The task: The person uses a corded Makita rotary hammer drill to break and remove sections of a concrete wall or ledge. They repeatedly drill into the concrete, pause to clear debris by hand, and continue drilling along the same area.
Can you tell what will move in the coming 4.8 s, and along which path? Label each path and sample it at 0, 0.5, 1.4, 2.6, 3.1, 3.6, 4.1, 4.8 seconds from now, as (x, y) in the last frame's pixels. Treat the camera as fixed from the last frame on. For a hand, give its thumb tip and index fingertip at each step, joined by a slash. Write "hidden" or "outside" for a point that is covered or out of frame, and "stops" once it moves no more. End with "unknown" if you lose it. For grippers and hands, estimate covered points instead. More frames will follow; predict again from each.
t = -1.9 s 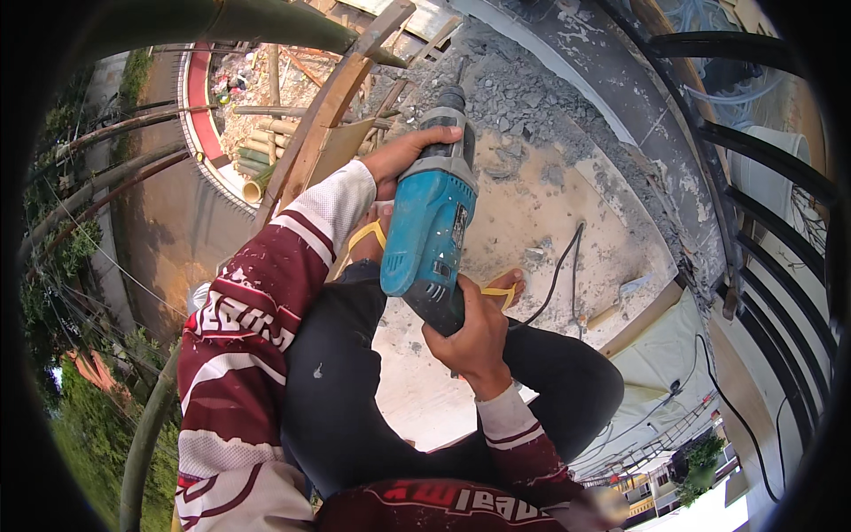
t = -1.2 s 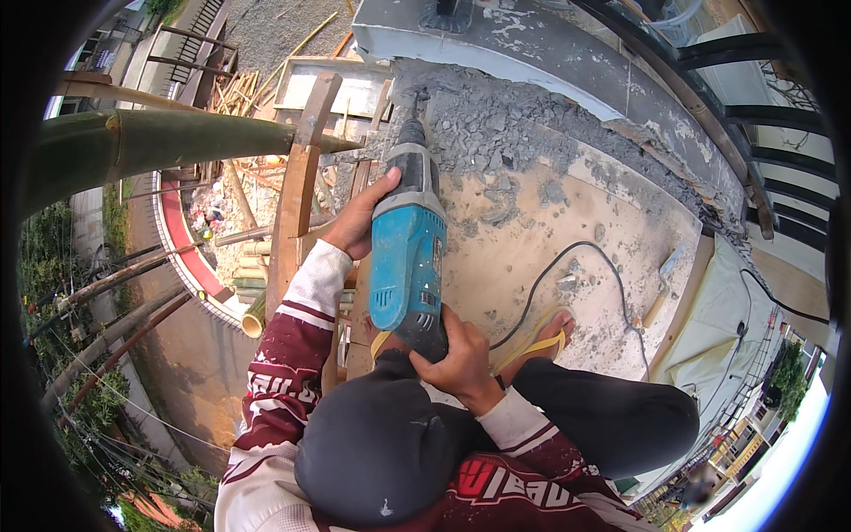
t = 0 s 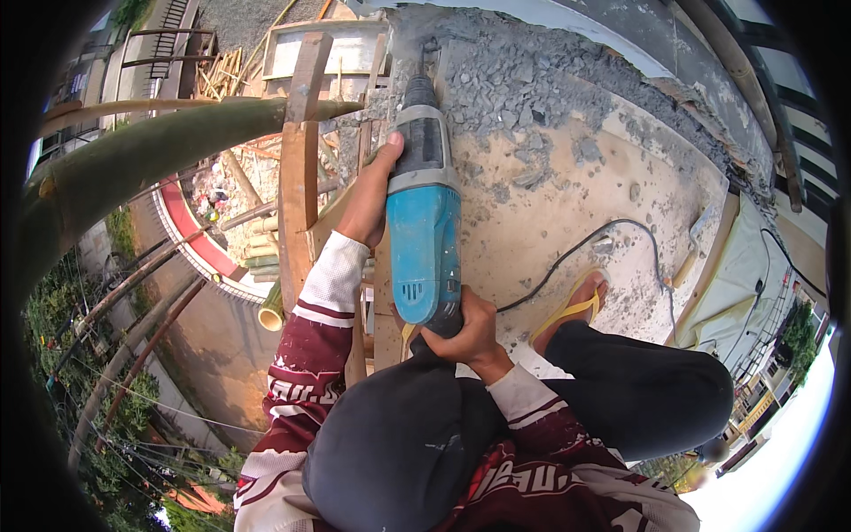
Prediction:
teal Makita rotary hammer drill: (424, 219) (448, 173) (419, 203) (416, 225) (412, 207) (406, 197) (398, 182) (392, 154)
left hand: (395, 142)/(419, 154) (445, 362)/(463, 308) (381, 215)/(405, 198) (433, 192)/(415, 197) (441, 162)/(410, 179) (443, 147)/(406, 168) (446, 133)/(403, 156) (447, 93)/(417, 115)
right hand: (424, 318)/(439, 295) (426, 318)/(426, 284) (414, 306)/(434, 272) (419, 308)/(440, 285) (406, 302)/(427, 283) (399, 303)/(415, 280) (391, 298)/(401, 272) (375, 280)/(398, 253)

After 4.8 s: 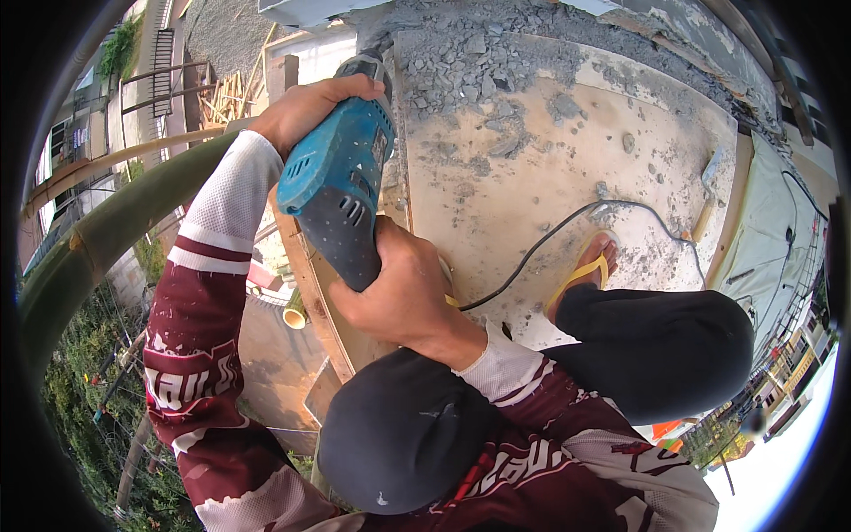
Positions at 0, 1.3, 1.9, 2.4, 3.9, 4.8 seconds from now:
teal Makita rotary hammer drill: (343, 153) (343, 156) (422, 222) (533, 153) (571, 154) (635, 87)
left hand: (381, 86)/(373, 110) (340, 108)/(347, 125) (412, 183)/(409, 188) (438, 91)/(502, 115) (499, 71)/(537, 83) (573, 25)/(576, 46)
right hand: (343, 267)/(361, 241) (362, 254)/(379, 188) (451, 328)/(465, 271) (551, 305)/(558, 262) (581, 263)/(589, 229) (682, 183)/(665, 153)

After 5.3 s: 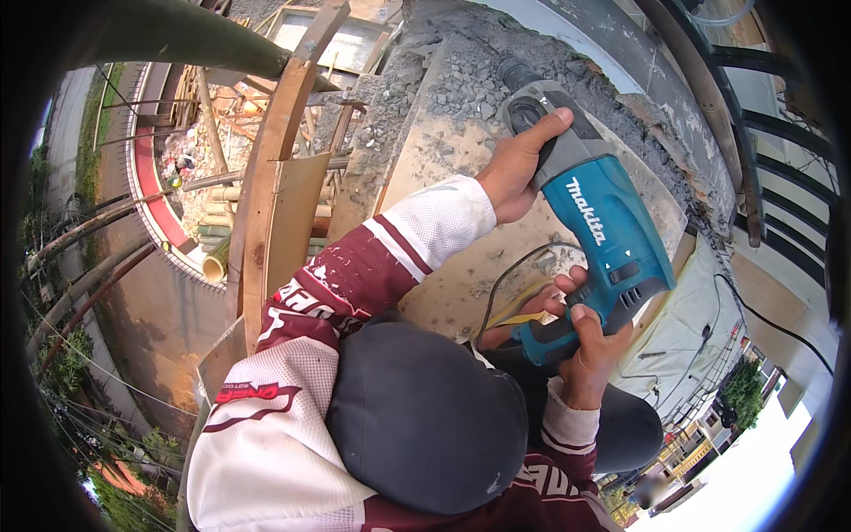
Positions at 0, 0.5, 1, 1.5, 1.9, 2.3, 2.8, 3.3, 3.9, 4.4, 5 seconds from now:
teal Makita rotary hammer drill: (594, 206) (639, 135) (625, 152) (572, 141) (563, 169) (494, 182) (505, 154) (535, 120) (559, 93) (471, 138) (497, 172)
left hand: (563, 105)/(578, 121) (588, 60)/(588, 86) (564, 64)/(564, 91) (515, 56)/(526, 68) (514, 63)/(533, 76) (461, 69)/(491, 83) (468, 54)/(491, 67) (492, 35)/(506, 49) (494, 17)/(510, 35) (417, 56)/(440, 67) (481, 72)/(493, 93)
right hand: (574, 302)/(591, 263) (654, 224)/(649, 198) (643, 213)/(623, 196) (580, 209)/(572, 187) (548, 259)/(559, 225) (459, 260)/(481, 239) (474, 235)/(480, 224) (537, 200)/(538, 188) (567, 160)/(561, 147) (496, 206)/(489, 178) (479, 236)/(483, 227)

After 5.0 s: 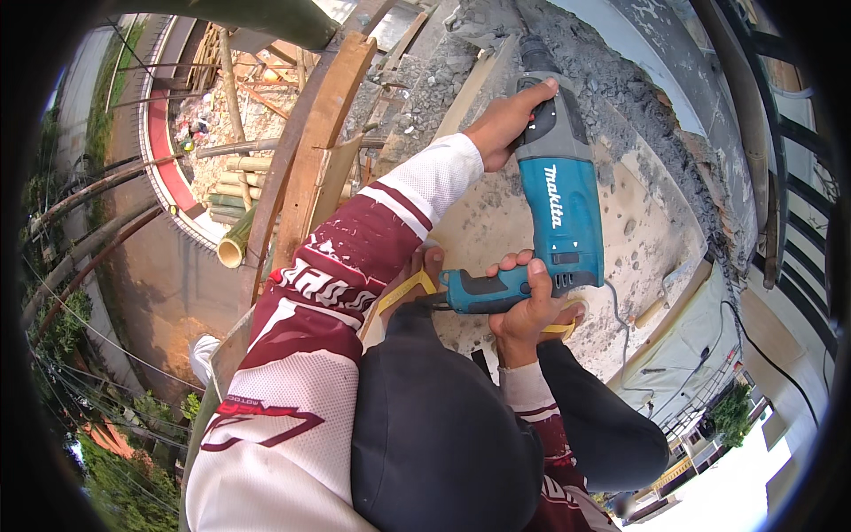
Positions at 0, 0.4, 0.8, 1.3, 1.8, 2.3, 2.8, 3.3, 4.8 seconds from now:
teal Makita rotary hammer drill: (558, 193) (570, 174) (600, 151) (638, 132) (630, 139) (618, 232) (660, 315) (685, 332) (717, 277)
left hand: (556, 84)/(558, 106) (557, 70)/(554, 91) (567, 45)/(579, 66) (585, 34)/(592, 51) (577, 41)/(586, 59) (607, 117)/(608, 135) (644, 194)/(649, 215) (656, 234)/(663, 273) (574, 297)/(556, 259)
right hand: (535, 259)/(535, 247) (556, 234)/(549, 231) (607, 216)/(596, 214) (662, 189)/(648, 193) (647, 200)/(631, 188) (606, 307)/(610, 277) (651, 396)/(657, 358) (697, 415)/(700, 376) (740, 349)/(718, 330)

